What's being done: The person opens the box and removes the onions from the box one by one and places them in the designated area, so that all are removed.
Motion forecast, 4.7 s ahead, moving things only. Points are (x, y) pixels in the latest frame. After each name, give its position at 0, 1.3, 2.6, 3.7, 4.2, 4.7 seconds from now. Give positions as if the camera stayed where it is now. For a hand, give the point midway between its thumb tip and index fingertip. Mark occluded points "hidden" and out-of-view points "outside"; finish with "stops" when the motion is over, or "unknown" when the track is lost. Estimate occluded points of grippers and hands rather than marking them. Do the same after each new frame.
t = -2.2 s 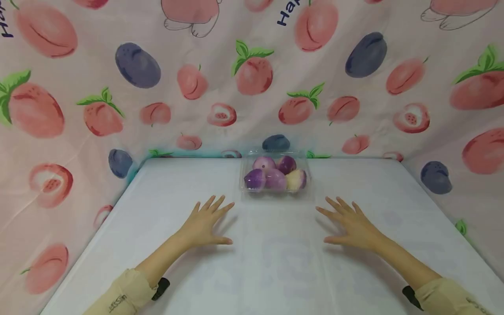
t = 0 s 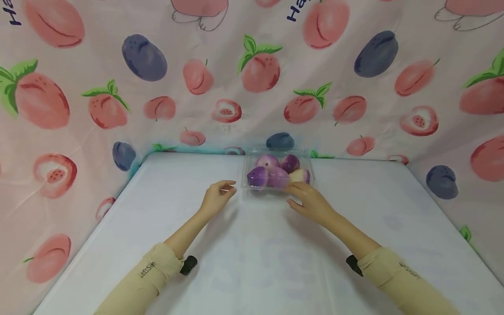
right hand: (286, 195) (251, 182) (247, 186) (250, 182) (250, 182) (269, 184)

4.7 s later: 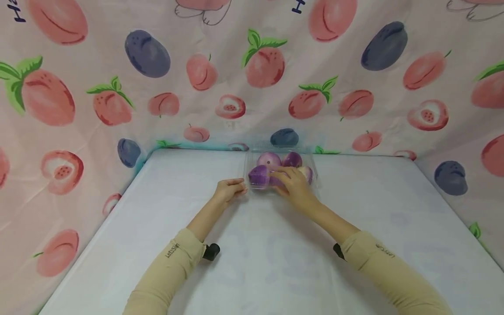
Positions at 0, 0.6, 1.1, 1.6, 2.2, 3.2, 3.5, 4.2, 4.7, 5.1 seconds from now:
left hand: (246, 183) (244, 183) (249, 189) (265, 197) (286, 190) (291, 188) (292, 187) (291, 186) (292, 194) (288, 196)
right hand: (274, 181) (312, 191) (317, 191) (315, 191) (319, 190) (314, 190) (314, 185) (315, 168) (318, 163) (320, 157)

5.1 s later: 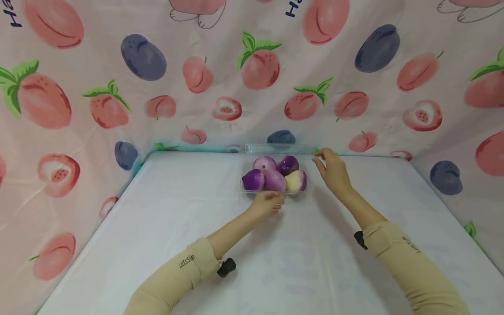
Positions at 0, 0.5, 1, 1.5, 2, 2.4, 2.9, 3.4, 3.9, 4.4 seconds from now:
clear plastic clamshell box: (275, 173) (275, 173) (275, 172) (276, 176) (281, 187) (282, 192) (283, 198) (283, 205) stops
deep purple onion: (253, 180) (253, 180) (253, 180) (253, 180) (258, 196) (259, 204) (258, 210) (258, 217) stops
cream-white onion with purple base: (295, 182) (295, 182) (295, 182) (295, 182) (304, 202) (307, 206) (308, 213) (309, 220) (309, 215) (309, 215)
left hand: (284, 197) (243, 185) (240, 187) (241, 192) (243, 202) (245, 211) (244, 218) (242, 224) (244, 225) (246, 222)
right hand: (316, 157) (317, 154) (316, 150) (319, 143) (328, 137) (322, 147) (320, 153) (318, 159) (312, 162) (311, 165)

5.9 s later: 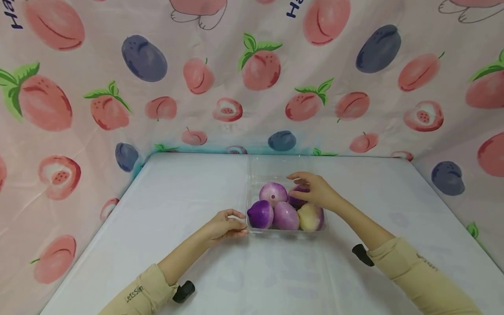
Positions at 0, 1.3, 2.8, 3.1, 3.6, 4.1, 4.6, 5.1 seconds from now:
deep purple onion: (260, 214) (260, 214) (282, 189) (290, 182) (304, 176) (324, 169) (337, 172) (338, 175)
left hand: (247, 223) (246, 215) (256, 205) (259, 205) stops
right hand: (291, 186) (259, 212) (283, 186) (291, 182) (307, 175) (326, 169) (339, 170) (341, 175)

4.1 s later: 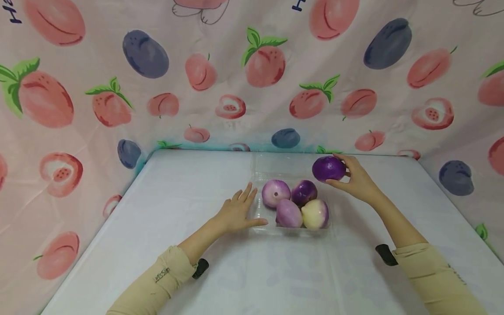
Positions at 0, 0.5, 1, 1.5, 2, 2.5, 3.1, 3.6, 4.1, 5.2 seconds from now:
deep purple onion: (328, 169) (342, 171) (343, 174) (341, 175) stops
right hand: (331, 168) (344, 170) (346, 174) (344, 175) (343, 175) (341, 173) (343, 168) (339, 174) (328, 189) (316, 211)

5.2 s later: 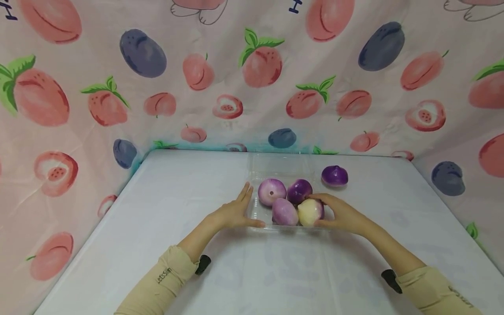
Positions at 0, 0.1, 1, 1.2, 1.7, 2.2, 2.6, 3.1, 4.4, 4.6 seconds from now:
cream-white onion with purple base: (310, 212) (311, 212) (312, 208) (312, 207) (313, 204) (313, 203) (319, 198) (331, 194) (362, 179) (363, 175)
right hand: (312, 210) (313, 209) (315, 205) (315, 204) (316, 202) (318, 202) (322, 196) (333, 193) (366, 179) (368, 175)

